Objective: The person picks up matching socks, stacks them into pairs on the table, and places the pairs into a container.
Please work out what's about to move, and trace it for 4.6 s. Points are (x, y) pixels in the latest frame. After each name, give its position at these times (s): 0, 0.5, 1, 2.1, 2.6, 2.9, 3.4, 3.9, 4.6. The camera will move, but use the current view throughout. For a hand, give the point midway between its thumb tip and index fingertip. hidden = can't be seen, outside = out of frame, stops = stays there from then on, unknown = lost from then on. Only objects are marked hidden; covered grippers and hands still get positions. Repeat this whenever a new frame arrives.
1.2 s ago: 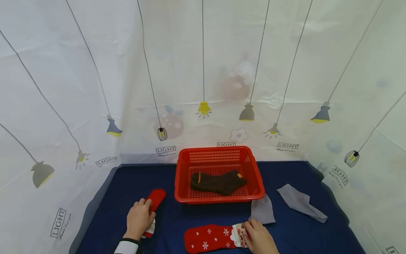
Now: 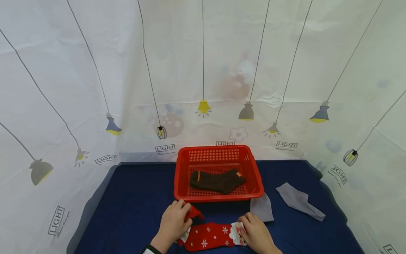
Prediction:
red Santa sock: (190, 215) (182, 218) (179, 222) (206, 243) (200, 222) (200, 222) (215, 227) (207, 222) (208, 223)
left hand: (190, 212) (184, 213) (179, 220) (215, 224) (223, 225) (224, 225) (214, 219) (201, 218) (201, 220)
right hand: (237, 222) (236, 223) (235, 223) (239, 224) (238, 225) (237, 225) (226, 226) (208, 233) (204, 241)

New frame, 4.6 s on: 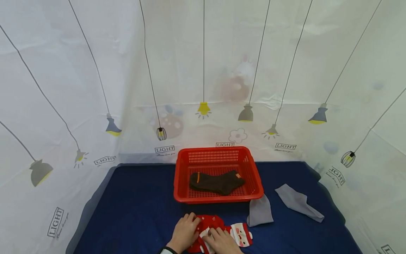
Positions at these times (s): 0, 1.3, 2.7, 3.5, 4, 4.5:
left hand: (201, 222) (200, 220) (195, 225) (194, 229) stops
right hand: (203, 243) (211, 236) (242, 222) (250, 221) (244, 223) (243, 225)

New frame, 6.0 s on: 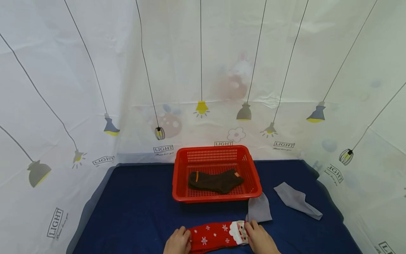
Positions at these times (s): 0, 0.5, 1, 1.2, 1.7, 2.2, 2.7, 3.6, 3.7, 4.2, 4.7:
red Santa sock: (214, 235) (214, 235) (214, 234) (214, 235) (213, 234) (213, 228) (214, 220) (214, 199) (214, 196) (215, 187) (216, 177)
left hand: (190, 237) (191, 239) (191, 239) (191, 239) (190, 235) (189, 228) (190, 219) (189, 198) (189, 195) (191, 185) (193, 176)
right hand: (245, 230) (243, 234) (242, 233) (242, 233) (242, 231) (243, 225) (246, 218) (245, 196) (244, 193) (244, 183) (243, 175)

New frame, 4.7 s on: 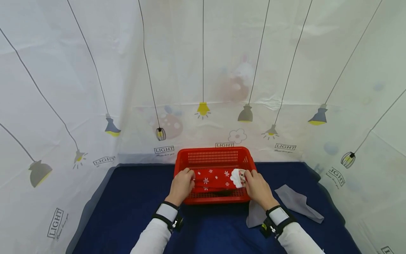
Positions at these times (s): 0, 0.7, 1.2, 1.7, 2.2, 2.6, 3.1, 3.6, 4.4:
red Santa sock: (216, 179) (216, 172) (215, 171) (217, 170) (217, 173) (216, 177) (216, 180) stops
left hand: (194, 177) (195, 170) (194, 169) (197, 167) (199, 165) (199, 169) (198, 172) (196, 175) (198, 180)
right hand: (244, 176) (241, 168) (240, 167) (240, 165) (238, 168) (236, 170) (237, 174) (240, 178) (233, 174)

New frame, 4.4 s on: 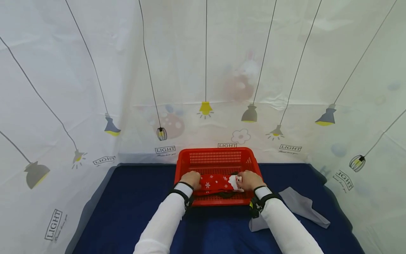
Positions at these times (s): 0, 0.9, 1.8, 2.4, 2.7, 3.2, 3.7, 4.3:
left hand: (200, 181) (203, 181) (208, 210) (207, 229) (207, 229) (204, 226) (203, 226) (201, 225)
right hand: (236, 176) (234, 182) (233, 214) (232, 226) (236, 224) (249, 213) (253, 207) (253, 204)

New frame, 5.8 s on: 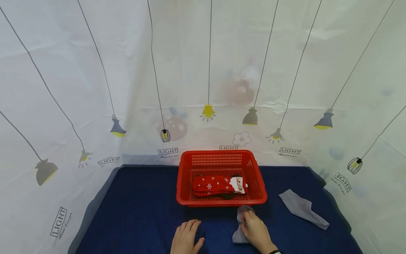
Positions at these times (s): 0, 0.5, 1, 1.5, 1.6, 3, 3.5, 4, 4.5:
gray sock: (242, 225) (228, 226) (220, 228) (220, 230) (220, 231) (222, 232) (228, 233) (231, 234) (232, 235)
left hand: (203, 225) (203, 226) (203, 226) (203, 226) (203, 226) (204, 227) (211, 232) (219, 234) (219, 235)
right hand: (242, 219) (229, 219) (220, 222) (221, 220) (221, 217) (222, 211) (232, 218) (239, 222) (241, 226)

